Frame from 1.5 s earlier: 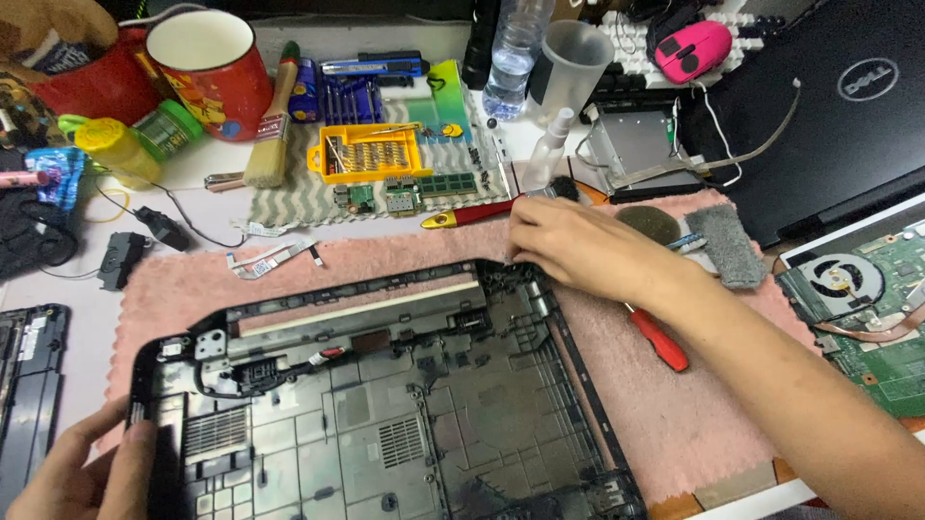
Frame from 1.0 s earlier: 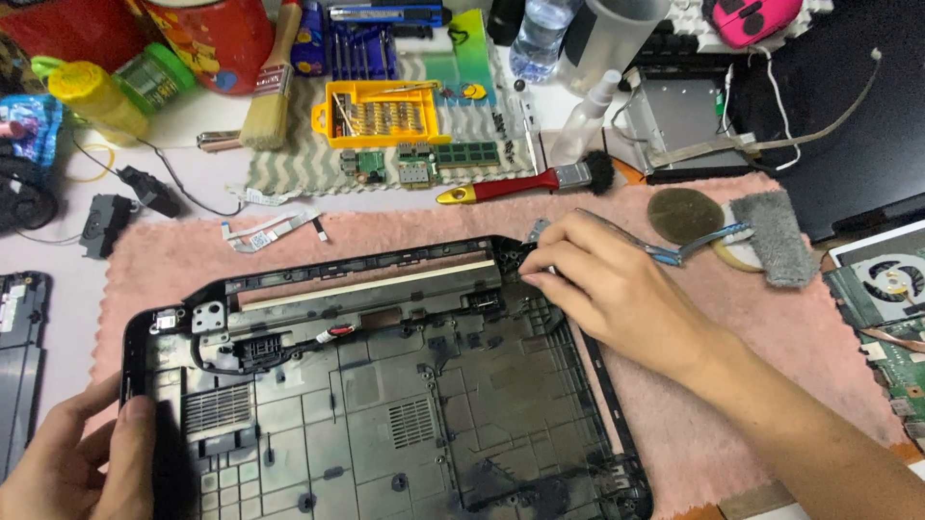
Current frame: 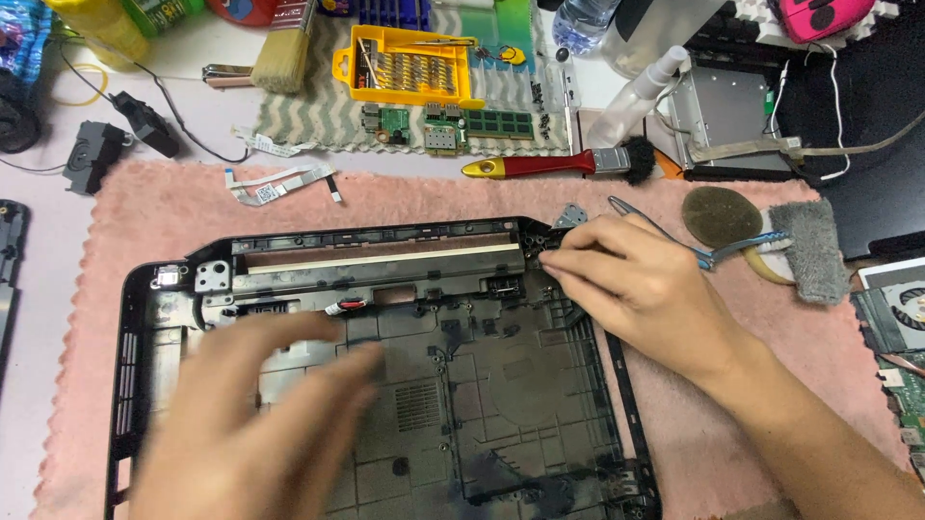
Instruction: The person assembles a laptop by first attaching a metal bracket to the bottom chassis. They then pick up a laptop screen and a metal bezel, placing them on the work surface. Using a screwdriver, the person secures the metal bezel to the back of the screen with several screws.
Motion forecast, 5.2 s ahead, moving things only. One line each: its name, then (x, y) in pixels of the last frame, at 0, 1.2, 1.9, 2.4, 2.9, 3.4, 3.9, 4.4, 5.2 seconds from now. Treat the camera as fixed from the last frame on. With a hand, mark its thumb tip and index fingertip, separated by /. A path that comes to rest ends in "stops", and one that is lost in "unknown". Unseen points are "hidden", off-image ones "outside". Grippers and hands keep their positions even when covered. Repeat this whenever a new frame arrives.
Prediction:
black laptop bottom chassis: (379, 378) (387, 335) (407, 334) (413, 332) (411, 331) (410, 332) (407, 329) (406, 333) (389, 370)
small metal bracket: (571, 217) (576, 210) (583, 227) (556, 245) (543, 244) (542, 243) (538, 246) (541, 247) (533, 247)
left hand: (359, 385)/(367, 349) (514, 291)/(532, 262) (532, 294)/(535, 259) (532, 289)/(533, 266) (527, 289)/(542, 240) (534, 291)/(535, 244) (525, 298)/(535, 245) (506, 303)/(507, 250) (357, 316)/(353, 253)
right hand: (556, 272)/(545, 261) (598, 214)/(596, 202) (622, 218)/(613, 209) (592, 234)/(584, 224) (577, 236)/(570, 230) (577, 246)/(569, 237) (554, 271)/(570, 269) (567, 262)/(560, 250) (542, 269)/(538, 260)

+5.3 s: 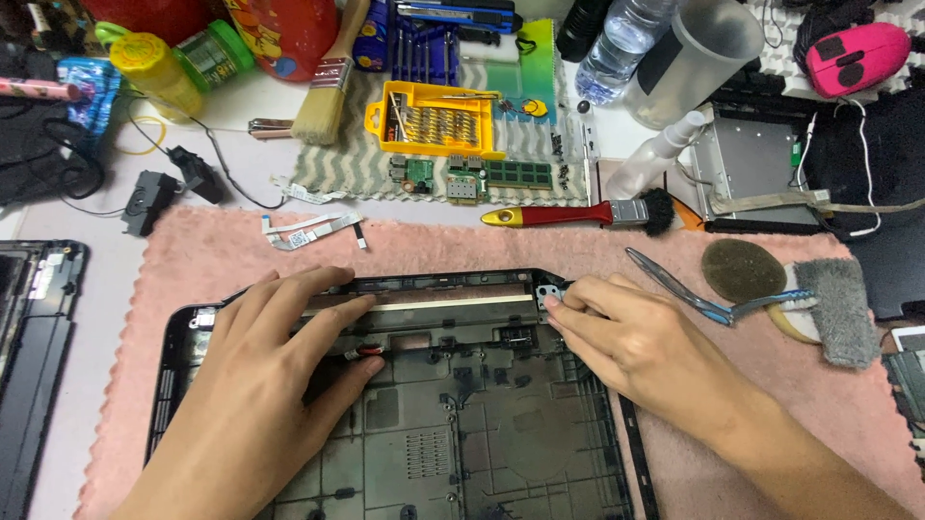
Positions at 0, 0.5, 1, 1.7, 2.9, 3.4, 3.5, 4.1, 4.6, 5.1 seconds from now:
black laptop bottom chassis: (402, 419) (401, 419) (405, 428) (408, 435) (346, 397) (227, 463) (376, 341) (395, 328) (178, 399) outside
small metal bracket: (549, 299) (548, 300) (308, 199) (308, 199) (308, 199) (308, 199) (308, 199) (308, 199) hidden hidden
left hand: (374, 362)/(373, 303) (334, 379)/(329, 313) (247, 388)/(174, 297) (227, 397)/(167, 312) outside outside outside outside unknown
right hand: (555, 325)/(554, 324) (570, 316)/(561, 300) (596, 328)/(575, 298) (588, 324)/(566, 298) (550, 257)/(545, 209) (457, 239)/(445, 209) (484, 232)/(478, 204) (492, 207)/(488, 183) (223, 210)/(220, 191) outside

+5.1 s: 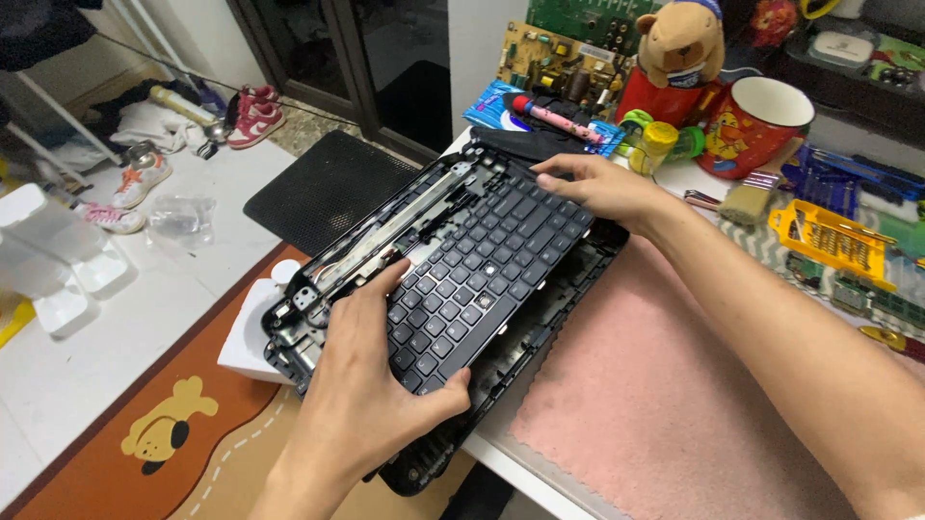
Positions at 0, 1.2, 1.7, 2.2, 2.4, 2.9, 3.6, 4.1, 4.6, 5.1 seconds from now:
right hand: (539, 181)/(528, 176) outside outside outside outside unknown

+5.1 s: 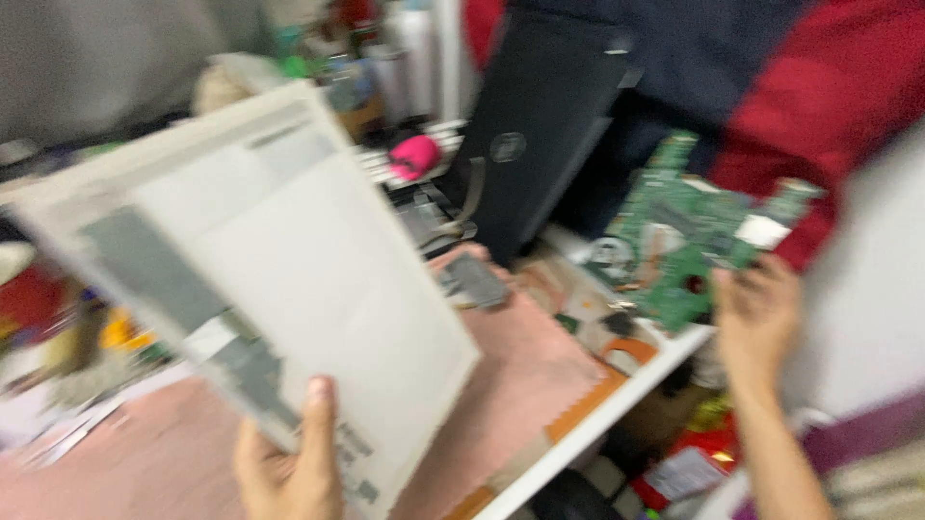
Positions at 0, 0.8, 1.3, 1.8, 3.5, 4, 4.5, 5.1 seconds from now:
green motherboard with fan: (694, 238) hidden hidden hidden (681, 224) stops
laptop screen panel: (267, 296) (260, 433) (242, 492) (209, 466) (248, 505) stops
metal hinge rail: hidden hidden hidden hidden (570, 267) (573, 269) (593, 294) (565, 322)
metal hinge rail: hidden hidden hidden hidden (573, 273) (576, 275) (596, 300) (569, 326)
left hand: (318, 384)/(308, 378) outside/(130, 513) outside outside (215, 421)/(246, 389) unknown
right hand: (725, 274)/(763, 261) (386, 387)/(372, 365) (390, 369)/(380, 368) (361, 426)/(343, 370) (594, 296)/(620, 293) (585, 301)/(617, 298) (623, 314)/(622, 312) (598, 342)/(583, 326)

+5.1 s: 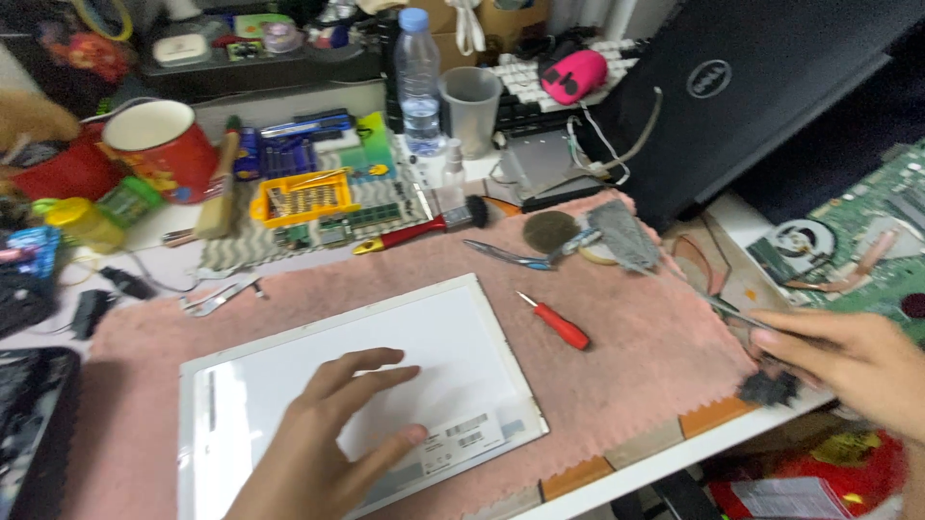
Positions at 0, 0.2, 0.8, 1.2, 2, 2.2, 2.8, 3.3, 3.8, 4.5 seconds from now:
laptop screen panel: (361, 404) (361, 404) (361, 404) (361, 404) (375, 415) (373, 414) (376, 411) (387, 423) stops
metal hinge rail: (715, 306) (630, 273) (556, 267) (565, 271) (583, 280) stops
metal hinge rail: (718, 312) (633, 277) (557, 282) (579, 284) stops
left hand: (422, 431)/(421, 377) (423, 466)/(416, 389) (370, 379)/(367, 336) (335, 331)/(341, 302) (351, 325)/(340, 315) (348, 315)/(337, 322) (339, 295)/(341, 303) (218, 337)/(245, 316) (146, 352)/(154, 315) (225, 334)/(228, 335)
right hand: (766, 341)/(745, 317) (675, 299)/(665, 301) (539, 253)/(530, 244) (424, 206)/(421, 205) (474, 447)/(457, 416) (467, 444)/(469, 412) (521, 393)/(530, 323) (379, 265)/(373, 260) (322, 264)/(323, 261) (404, 297)/(406, 295)

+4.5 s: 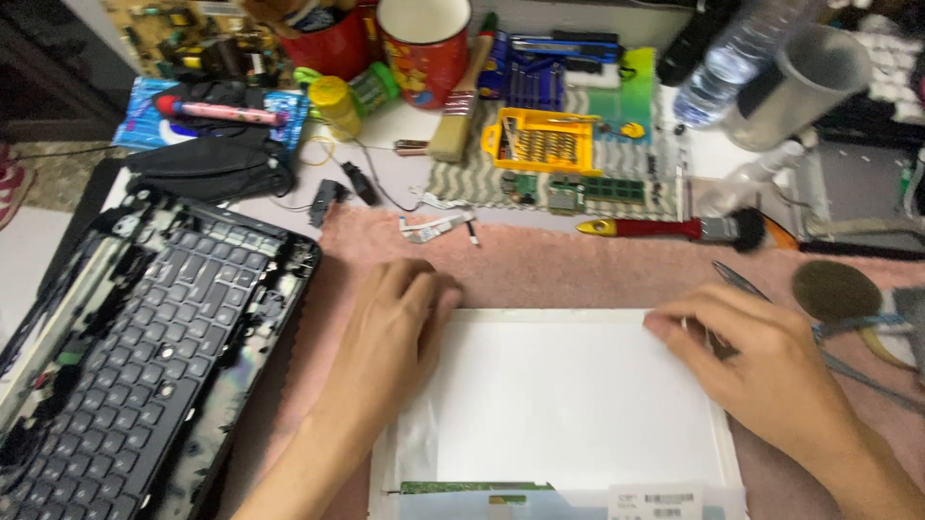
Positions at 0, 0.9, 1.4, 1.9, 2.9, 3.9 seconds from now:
laptop screen panel: (556, 419) (541, 414) (534, 415) (537, 387) (539, 426) (559, 433)
metal hinge rail: (870, 378) (870, 378) (870, 378) (870, 378) (870, 378) (854, 326)
left hand: (456, 295)/(451, 290) (608, 283)/(555, 285) (614, 299)/(550, 310) (578, 254)/(520, 287) (470, 426)/(470, 418) (506, 360)/(511, 352)
right hand: (656, 334)/(656, 330) outside/(598, 519) outside outside (815, 480)/(783, 458) outside

